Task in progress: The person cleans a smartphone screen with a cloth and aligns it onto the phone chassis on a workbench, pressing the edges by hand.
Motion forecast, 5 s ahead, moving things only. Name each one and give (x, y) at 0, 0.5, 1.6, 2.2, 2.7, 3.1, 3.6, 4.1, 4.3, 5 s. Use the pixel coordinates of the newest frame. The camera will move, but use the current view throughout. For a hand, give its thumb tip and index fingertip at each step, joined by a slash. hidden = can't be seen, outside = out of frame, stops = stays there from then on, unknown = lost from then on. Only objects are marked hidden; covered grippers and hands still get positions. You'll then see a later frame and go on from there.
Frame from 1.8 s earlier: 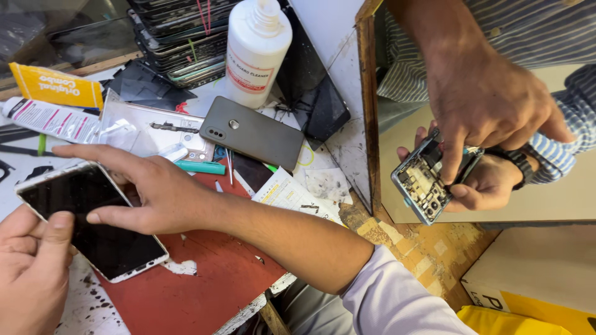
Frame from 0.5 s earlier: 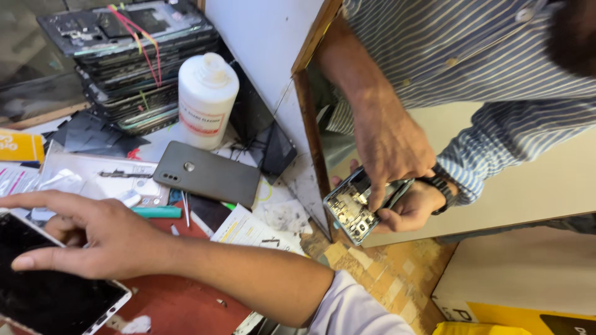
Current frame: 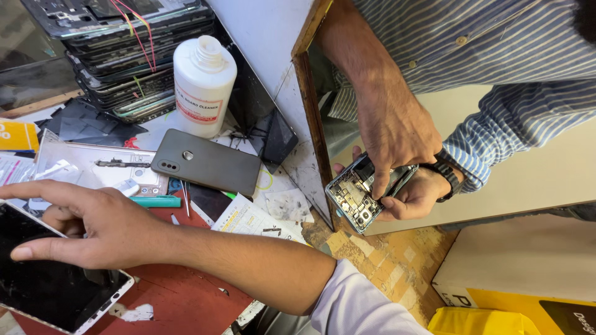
white-framed smartphone with black screen: (51, 274) (61, 277) (71, 260) (76, 256) (78, 253) (77, 253) (79, 253) (57, 284) (35, 292) (32, 296)
right hand: (13, 260)/(18, 200) (22, 258)/(26, 194) (71, 181)/(88, 121) (47, 263)/(1, 195) (69, 259)/outside (66, 268)/outside (66, 266)/(2, 199) (33, 267)/outside (38, 297)/outside (22, 285)/outside

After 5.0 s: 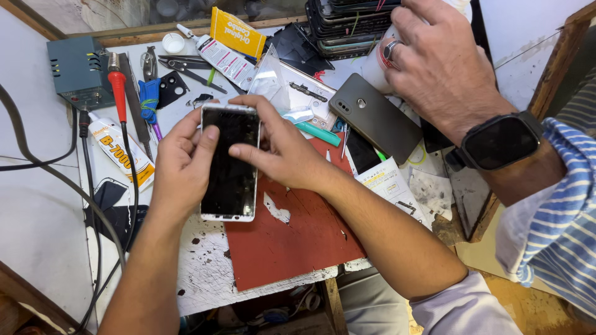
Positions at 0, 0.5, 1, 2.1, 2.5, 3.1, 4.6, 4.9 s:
white-framed smartphone with black screen: (229, 163) (223, 155) (223, 152) (233, 145) (239, 143) (231, 153) (235, 146) (234, 148)
dark grey smartphone: (375, 119) (383, 130) (376, 122) (309, 118) stops
left hand: (218, 131)/(220, 108) (209, 126)/(211, 103) (209, 126)/(208, 100) (217, 127)/(216, 104) (220, 145)/(217, 107) (213, 143)/(211, 116) (219, 150)/(213, 112) (220, 152)/(212, 110)
right hand: (232, 152)/(232, 105) (295, 107)/(314, 61) (320, 108)/(304, 68) (243, 143)/(246, 69) (244, 138)/(244, 69) (238, 151)/(229, 83) (242, 146)/(233, 78) (242, 147)/(233, 79)

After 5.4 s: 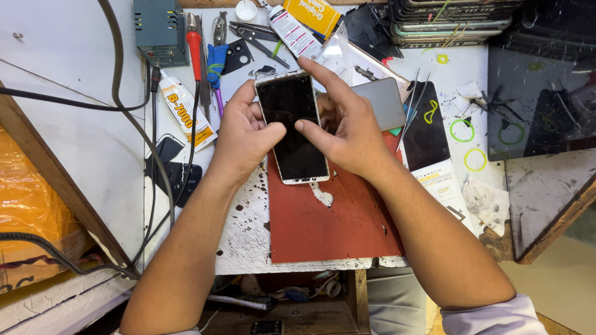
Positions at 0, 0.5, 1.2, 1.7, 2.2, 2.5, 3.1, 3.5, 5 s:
white-framed smartphone with black screen: (292, 128) (295, 128) (299, 124) (301, 123) (299, 126) (300, 126) (300, 126) (300, 124) (318, 119)
left hand: (281, 126)/(280, 87) (283, 126)/(282, 85) (282, 126)/(283, 83) (284, 129)/(284, 82) (283, 128)/(284, 85) (284, 128)/(284, 83) (283, 130)/(282, 82) (285, 130)/(282, 81) (310, 144)/(310, 115)
right hand: (303, 129)/(306, 58) (304, 127)/(309, 55) (307, 125)/(311, 53) (310, 123)/(312, 51) (309, 126)/(313, 52) (309, 125)/(313, 53) (308, 125)/(312, 52) (308, 124)/(312, 51) (302, 115)/(333, 62)

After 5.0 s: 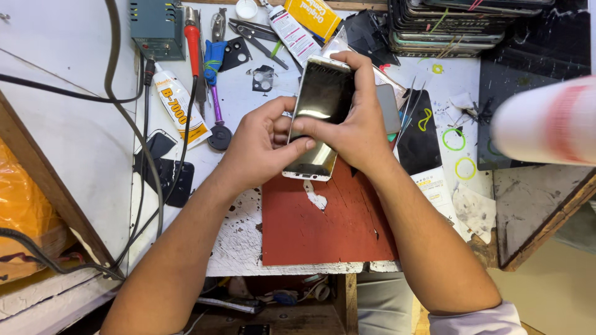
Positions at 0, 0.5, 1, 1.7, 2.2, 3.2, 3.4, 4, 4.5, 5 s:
white-framed smartphone with black screen: (319, 118) (318, 124) (315, 114) (314, 112) (315, 114) (317, 118) (314, 112) (292, 82) (288, 95) (296, 102)
left hand: (310, 143)/(311, 113) (309, 143)/(311, 115) (304, 132)/(294, 102) (307, 137)/(295, 106) (308, 140)/(296, 106) (308, 136)/(299, 104) (300, 129)/(297, 97) (260, 90)/(259, 52) (293, 115)/(288, 91) (302, 131)/(290, 94)
right hand: (303, 114)/(336, 61) (347, 73)/(337, 69) (322, 112)/(331, 48) (322, 111)/(328, 49) (323, 109)/(328, 50) (356, 64)/(340, 56) (382, 67)/(372, 53) (324, 96)/(336, 60) (326, 103)/(315, 90) (330, 103)/(326, 102)

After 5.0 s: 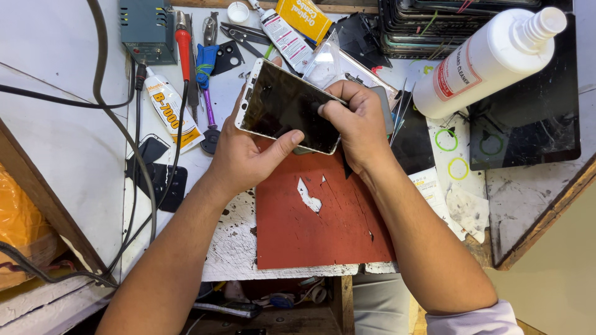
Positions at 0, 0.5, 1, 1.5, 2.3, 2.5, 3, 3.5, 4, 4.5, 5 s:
white-framed smartphone with black screen: (291, 107) (292, 107) (291, 107) (291, 105) (284, 100) (274, 96) (278, 98) (289, 113) (291, 121) (303, 143) (303, 147)
left hand: (297, 136)/(285, 99) (299, 139)/(281, 84) (302, 141)/(278, 75) (302, 140)/(280, 79) (290, 121)/(284, 88) (276, 110)/(271, 86) (277, 114)/(269, 85) (286, 122)/(265, 71) (288, 125)/(271, 72) (305, 145)/(296, 78) (304, 149)/(296, 82)
right hand: (324, 108)/(320, 106) (323, 103)/(322, 106) (325, 104)/(322, 106) (325, 105)/(322, 105) (331, 83)/(318, 94) (327, 84)/(315, 63) (362, 73)/(350, 75) (315, 98)/(318, 109) (307, 100)/(321, 113) (313, 104)/(308, 90) (314, 106)/(306, 96)

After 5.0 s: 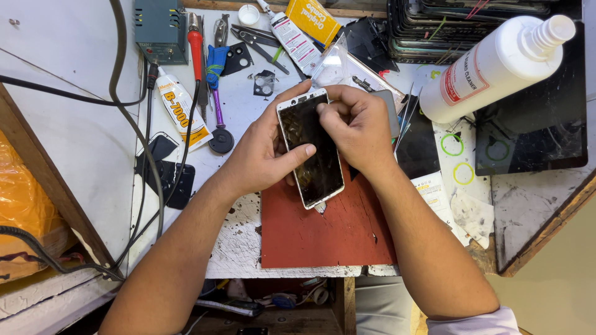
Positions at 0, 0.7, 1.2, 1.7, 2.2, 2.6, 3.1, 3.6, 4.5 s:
white-framed smartphone with black screen: (310, 149) (309, 149) (299, 134) (297, 136) (306, 153) stops
left hand: (311, 151)/(305, 85) (310, 150)/(304, 84) (297, 131)/(284, 69) (296, 131)/(285, 69) (308, 153)/(304, 83) stops
right hand: (322, 108)/(315, 99) (319, 107)/(311, 99) (334, 105)/(307, 70) (330, 105)/(310, 71) (321, 117)/(313, 101) (322, 116)/(317, 106) (323, 118)/(319, 109) (321, 119)/(318, 108) (326, 121)/(318, 104)

